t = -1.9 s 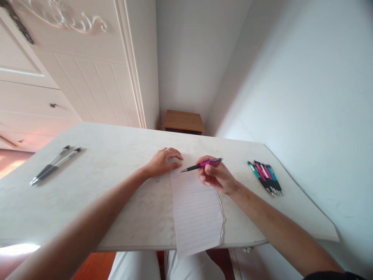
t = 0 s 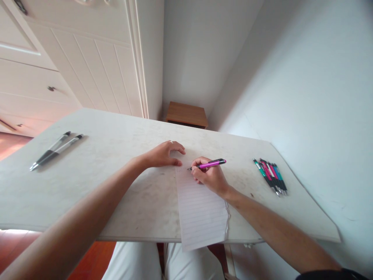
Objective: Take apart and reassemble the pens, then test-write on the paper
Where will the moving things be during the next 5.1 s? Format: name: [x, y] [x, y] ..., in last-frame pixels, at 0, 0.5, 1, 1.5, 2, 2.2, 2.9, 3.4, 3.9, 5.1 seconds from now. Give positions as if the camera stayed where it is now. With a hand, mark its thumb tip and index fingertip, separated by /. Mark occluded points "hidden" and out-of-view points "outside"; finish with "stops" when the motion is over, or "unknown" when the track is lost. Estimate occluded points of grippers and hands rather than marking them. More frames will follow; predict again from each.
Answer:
purple pen with black grip: [207, 165] [207, 165] [206, 166] [209, 166] [207, 166] [208, 166] [220, 151] [231, 154] [223, 146] [257, 169]
right hand: [191, 169]/[193, 169] [191, 170]/[192, 170] [191, 171]/[192, 171] [193, 170]/[193, 170] [193, 170]/[193, 171] [193, 170]/[193, 171] [215, 149]/[211, 142] [250, 133]/[223, 152] [220, 139]/[218, 140] [254, 166]/[255, 158]

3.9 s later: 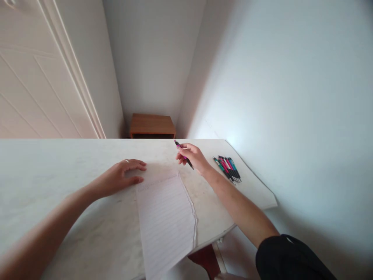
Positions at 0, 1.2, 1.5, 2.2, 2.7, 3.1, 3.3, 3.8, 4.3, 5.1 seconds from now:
purple pen with black grip: [184, 154] [219, 167] [219, 167] stops
white pen with black clip: outside outside outside outside outside outside outside outside outside [165, 164]
left hand: [144, 178]/[145, 172] [144, 177]/[144, 171] [144, 176]/[145, 171] [145, 177]/[144, 172] [145, 177]/[144, 172] [139, 174]/[144, 173] [123, 163]/[130, 163] outside outside [167, 161]/[165, 164]
right hand: [178, 149]/[178, 150] [215, 164]/[215, 157] [220, 163]/[220, 164] [236, 184]/[231, 182] [235, 180]/[230, 179] [220, 181]/[217, 181] [184, 191]/[183, 194] [164, 174]/[165, 177] [164, 174]/[164, 177] [173, 157]/[170, 163]

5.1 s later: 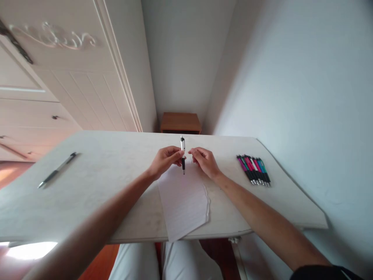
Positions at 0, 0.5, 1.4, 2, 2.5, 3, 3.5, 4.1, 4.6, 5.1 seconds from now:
white pen with black clip: [183, 154] [177, 158] [183, 158] [182, 165] [181, 168] [184, 163] [172, 147] [177, 146] [172, 147] [175, 150]
left hand: [185, 152]/[184, 155] [183, 158]/[178, 157] [171, 161]/[171, 155] [172, 162]/[174, 160] [174, 160]/[176, 158] [176, 155]/[175, 154] [165, 142]/[164, 146] [166, 143]/[166, 150] [173, 150]/[172, 150] [174, 153]/[173, 148]
right hand: [191, 149]/[189, 155] [179, 150]/[180, 156] [189, 146]/[189, 150] [182, 152]/[182, 156] [179, 156]/[180, 159] [181, 152]/[179, 158] [187, 149]/[186, 154] [194, 143]/[195, 147] [195, 141]/[191, 150] [192, 144]/[195, 157]

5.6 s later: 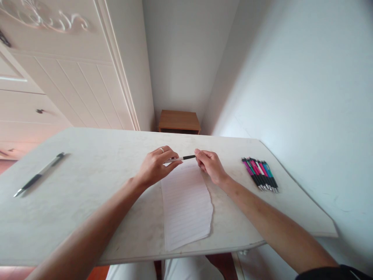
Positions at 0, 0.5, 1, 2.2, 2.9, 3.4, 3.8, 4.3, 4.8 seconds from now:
white pen with black clip: [180, 159] [182, 155] [182, 155] [183, 154] [184, 152] [183, 153] [182, 150] [180, 149] [177, 146]
small silver pen tip cone: hidden hidden hidden hidden hidden hidden hidden [200, 149] [207, 149]
left hand: [181, 161]/[179, 160] [177, 158]/[176, 154] [177, 155]/[172, 164] [177, 157]/[172, 158] [175, 156]/[171, 155] [176, 156]/[175, 150] [172, 149]/[169, 156] [168, 146]/[167, 152] [165, 144]/[164, 150]
right hand: [195, 149]/[201, 164] [200, 146]/[206, 160] [200, 146]/[205, 160] [200, 147]/[204, 159] [201, 146]/[205, 158] [201, 147]/[205, 159] [201, 146]/[204, 158] [200, 145]/[202, 158] [207, 150]/[205, 150]

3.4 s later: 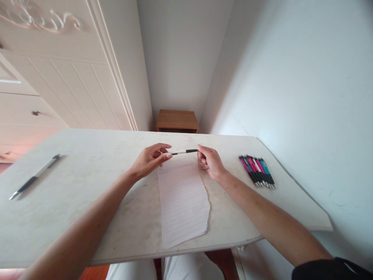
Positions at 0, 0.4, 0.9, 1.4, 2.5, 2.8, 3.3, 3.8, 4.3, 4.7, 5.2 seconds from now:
white pen with black clip: [180, 152] [178, 149] [176, 148] [173, 145] [175, 148] [175, 148] [175, 148] [175, 148] [176, 150] [178, 152] [178, 153]
small silver pen tip cone: hidden hidden [196, 148] [204, 147] [200, 153] [197, 153] hidden hidden hidden hidden hidden
left hand: [172, 155]/[172, 149] [168, 148]/[165, 155] [164, 145]/[164, 151] [161, 144]/[161, 149] [164, 146]/[163, 150] [164, 146]/[163, 149] [164, 146]/[163, 150] [164, 147]/[164, 150] [166, 147]/[165, 150] [169, 150]/[169, 150] [169, 149]/[167, 154]
right hand: [197, 145]/[202, 157] [197, 145]/[201, 157] [197, 144]/[198, 157] [204, 149]/[202, 148] [204, 151]/[197, 150] [199, 155]/[194, 154] [199, 151]/[195, 153] [199, 149]/[194, 150] [198, 144]/[195, 148] [190, 152]/[191, 160] [190, 152]/[189, 160]

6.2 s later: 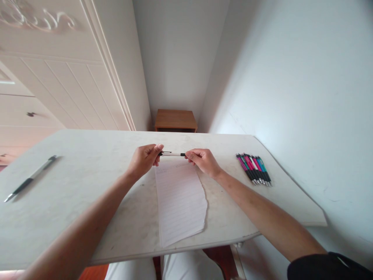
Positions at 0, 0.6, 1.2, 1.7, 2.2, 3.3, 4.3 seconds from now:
left hand: [163, 145]/[158, 160] [165, 147]/[162, 160] [164, 147]/[162, 155] [167, 153]/[163, 144] [164, 146]/[164, 154] [166, 149]/[163, 154] [163, 147]/[158, 160]

